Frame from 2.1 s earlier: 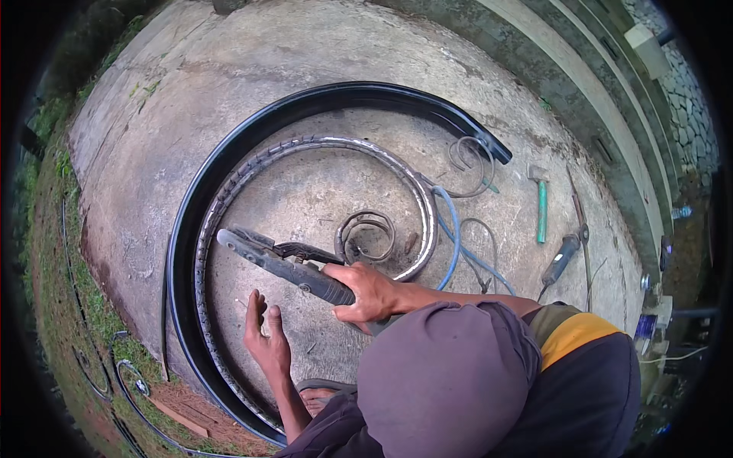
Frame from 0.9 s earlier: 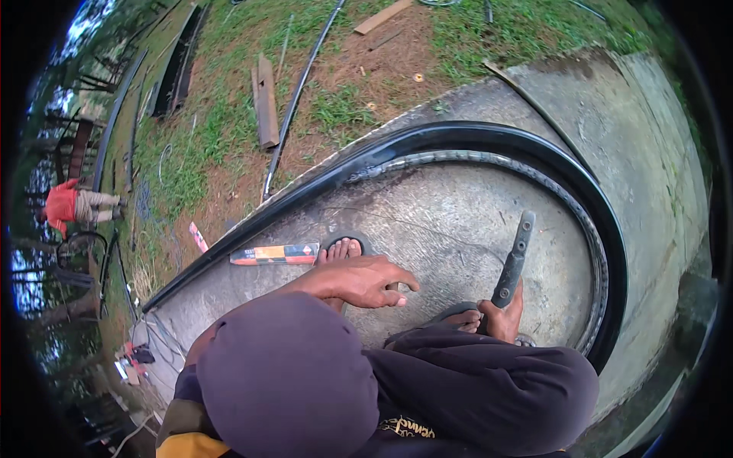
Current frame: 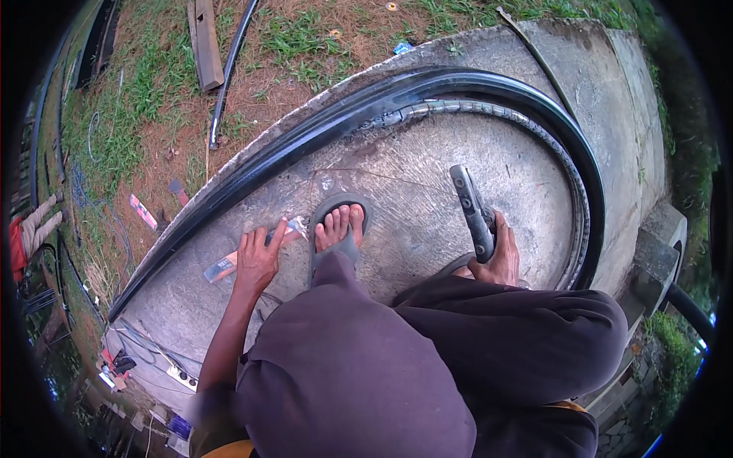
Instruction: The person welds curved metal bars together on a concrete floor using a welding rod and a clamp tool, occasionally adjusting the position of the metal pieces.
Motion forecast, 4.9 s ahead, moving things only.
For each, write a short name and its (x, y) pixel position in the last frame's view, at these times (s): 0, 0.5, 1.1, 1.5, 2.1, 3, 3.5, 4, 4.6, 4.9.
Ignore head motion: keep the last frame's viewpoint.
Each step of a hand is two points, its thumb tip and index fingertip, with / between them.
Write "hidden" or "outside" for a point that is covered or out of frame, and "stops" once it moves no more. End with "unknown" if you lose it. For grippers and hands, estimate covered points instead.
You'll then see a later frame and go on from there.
welding electrode holder clamp: (472, 213) (454, 220) (459, 216) (478, 210) (485, 208) (491, 229) (492, 234) (474, 235) (505, 241) (502, 243)
light gray welding electrode: hidden hidden hidden hidden hidden (382, 130) (398, 120) (410, 127) (465, 108) (461, 108)
left hand: (275, 246)/(280, 218) (326, 220)/(325, 201) (314, 214)/(316, 199) (279, 222)/(274, 211) (520, 210)/(513, 199) (482, 186)/(487, 176) (477, 185)/(490, 176) (470, 199)/(496, 177) unknown
right hand: (476, 260)/(498, 212) (462, 265)/(482, 218) (461, 263)/(490, 217) (469, 256)/(499, 216) (467, 255)/(500, 212) (480, 265)/(509, 222) (484, 269)/(512, 231) (470, 270)/(496, 228) (480, 269)/(516, 235) (475, 270)/(515, 235)

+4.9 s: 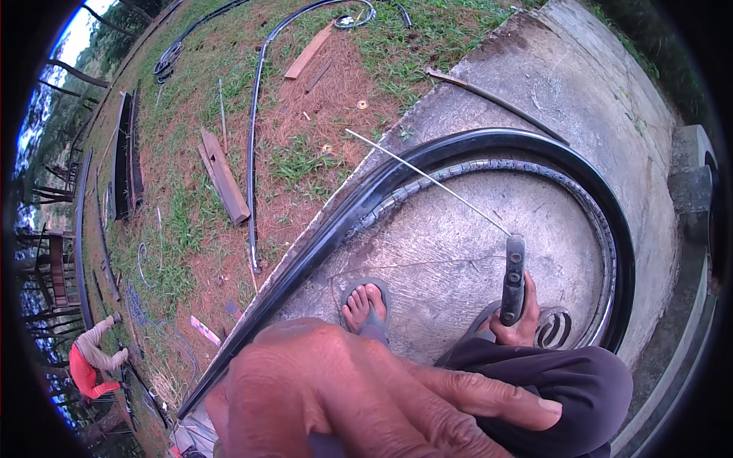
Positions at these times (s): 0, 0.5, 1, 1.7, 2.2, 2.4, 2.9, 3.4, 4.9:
welding electrode holder clamp: (513, 279) (538, 283) (506, 274) (557, 328) (550, 336) (552, 332) (546, 343) (535, 345) (530, 340)
light gray welding electrode: (431, 179) (469, 164) (415, 192) (529, 224) (520, 230) (498, 237) (492, 253) (460, 265) (454, 262)
thin rusty filler wire: (407, 267) (407, 267) (407, 267) (435, 258) (402, 208) (354, 223) (357, 218) (346, 232) (350, 226)
left hand: outside (467, 276)/(464, 213) (522, 280)/(518, 263) (390, 275)/(397, 261) (350, 243)/(366, 221) (296, 249)/(303, 235) (277, 264)/(285, 243) (282, 267)/(286, 251) (289, 262)/(293, 250)
right hand: (497, 314)/(523, 267) (511, 318)/(535, 276) (507, 297)/(550, 266) (531, 353)/(568, 319) (526, 353)/(562, 326) (537, 349)/(571, 315) (530, 352)/(562, 322) (519, 354)/(552, 324) (519, 351)/(549, 317)

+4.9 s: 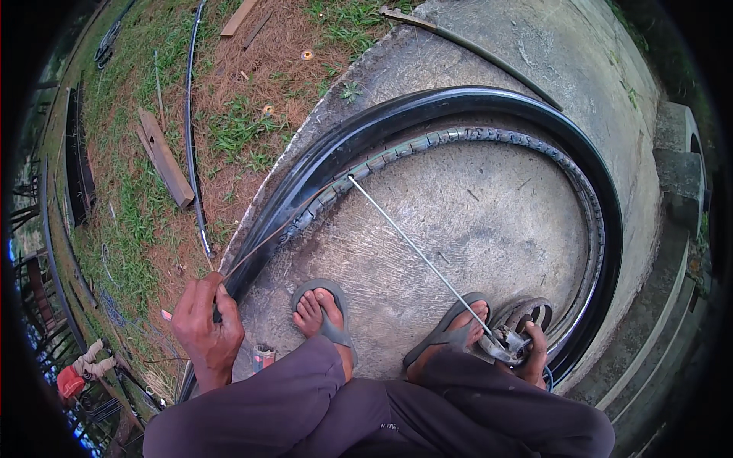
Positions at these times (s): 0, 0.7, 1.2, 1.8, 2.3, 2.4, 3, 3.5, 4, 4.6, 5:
light gray welding electrode: (419, 252) (423, 248) (420, 251) (424, 252) (423, 251) (421, 250) (422, 253) (422, 249) (428, 253) (399, 272) (400, 273)
thin rusty filler wire: (286, 223) (287, 225) (285, 226) (284, 226) (284, 224) (284, 223) (283, 224) (285, 224) (282, 225) (257, 267) (259, 266)
left hand: (215, 294)/(216, 279) (217, 293)/(218, 280) (219, 291)/(220, 276) (220, 287)/(220, 275) (218, 291)/(219, 274) (217, 291)/(217, 276) (218, 289)/(219, 274) (220, 288)/(220, 277) (211, 295)/(211, 282) (207, 337)/(205, 321) (208, 331)/(208, 317)

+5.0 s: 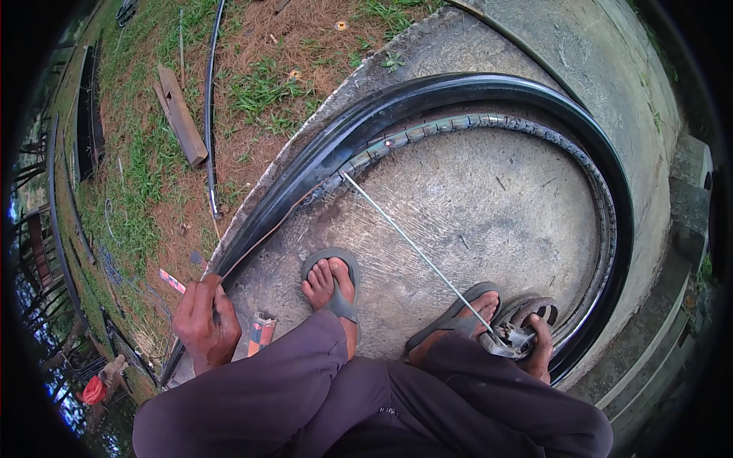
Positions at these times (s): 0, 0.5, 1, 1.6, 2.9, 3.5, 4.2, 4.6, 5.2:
light gray welding electrode: (418, 252) (412, 250) (416, 245) (417, 251) (454, 225) stops
thin rusty filler wire: (275, 227) (277, 223) (277, 222) (276, 225) (328, 173) (330, 169) stops
left hand: (212, 291)/(214, 276) (214, 290)/(216, 274) (212, 290)/(214, 274) (215, 287)/(218, 275) (244, 227)/(250, 215) (248, 224)/(254, 210) stops

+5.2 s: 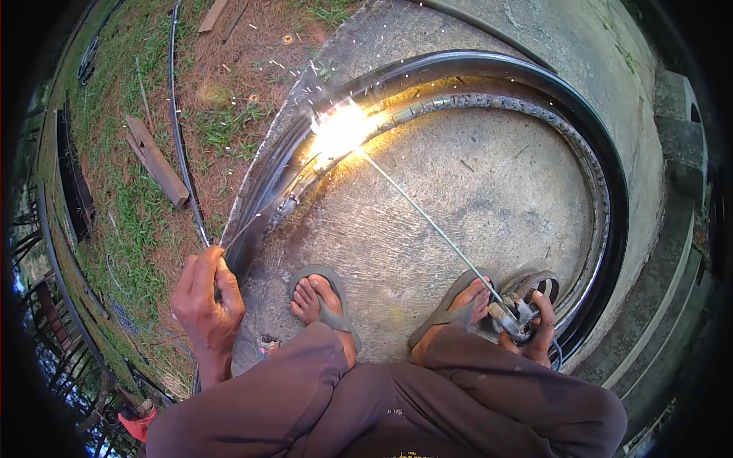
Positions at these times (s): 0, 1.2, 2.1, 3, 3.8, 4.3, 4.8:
light gray welding electrode: (428, 220) (431, 210) (431, 213) (433, 217) (443, 210) (439, 214) (435, 208)
thin rusty filler wire: (281, 195) (295, 183) (291, 185) (294, 183) (305, 177) stops
left hand: (213, 266)/(216, 251) (224, 252)/(226, 235) (224, 251)/(227, 236) (223, 251)/(227, 235) (237, 245)/(237, 225) (235, 239)/(239, 222) (231, 239)/(236, 225)

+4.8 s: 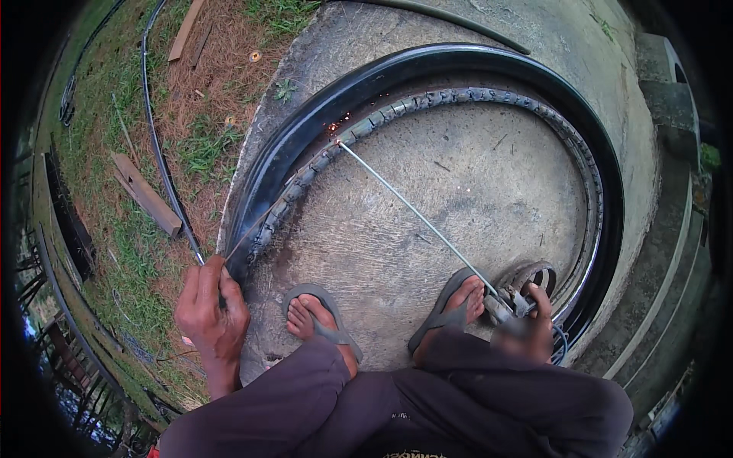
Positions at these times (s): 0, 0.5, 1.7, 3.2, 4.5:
welding electrode holder clamp: (507, 308) (506, 306) (508, 308) (513, 308) (517, 282)
light gray welding electrode: (417, 213) (416, 215) (425, 212) (433, 205) (436, 184)
thin rusty filler wire: (276, 203) (276, 201) (284, 187) stops
left hand: (217, 274)/(219, 260) (219, 274)/(220, 258) (222, 253)/(226, 240) stops
right hand: (501, 324)/(531, 285) (503, 325)/(532, 285) (504, 322)/(535, 282) (505, 321)/(538, 283) (491, 324)/(520, 274)

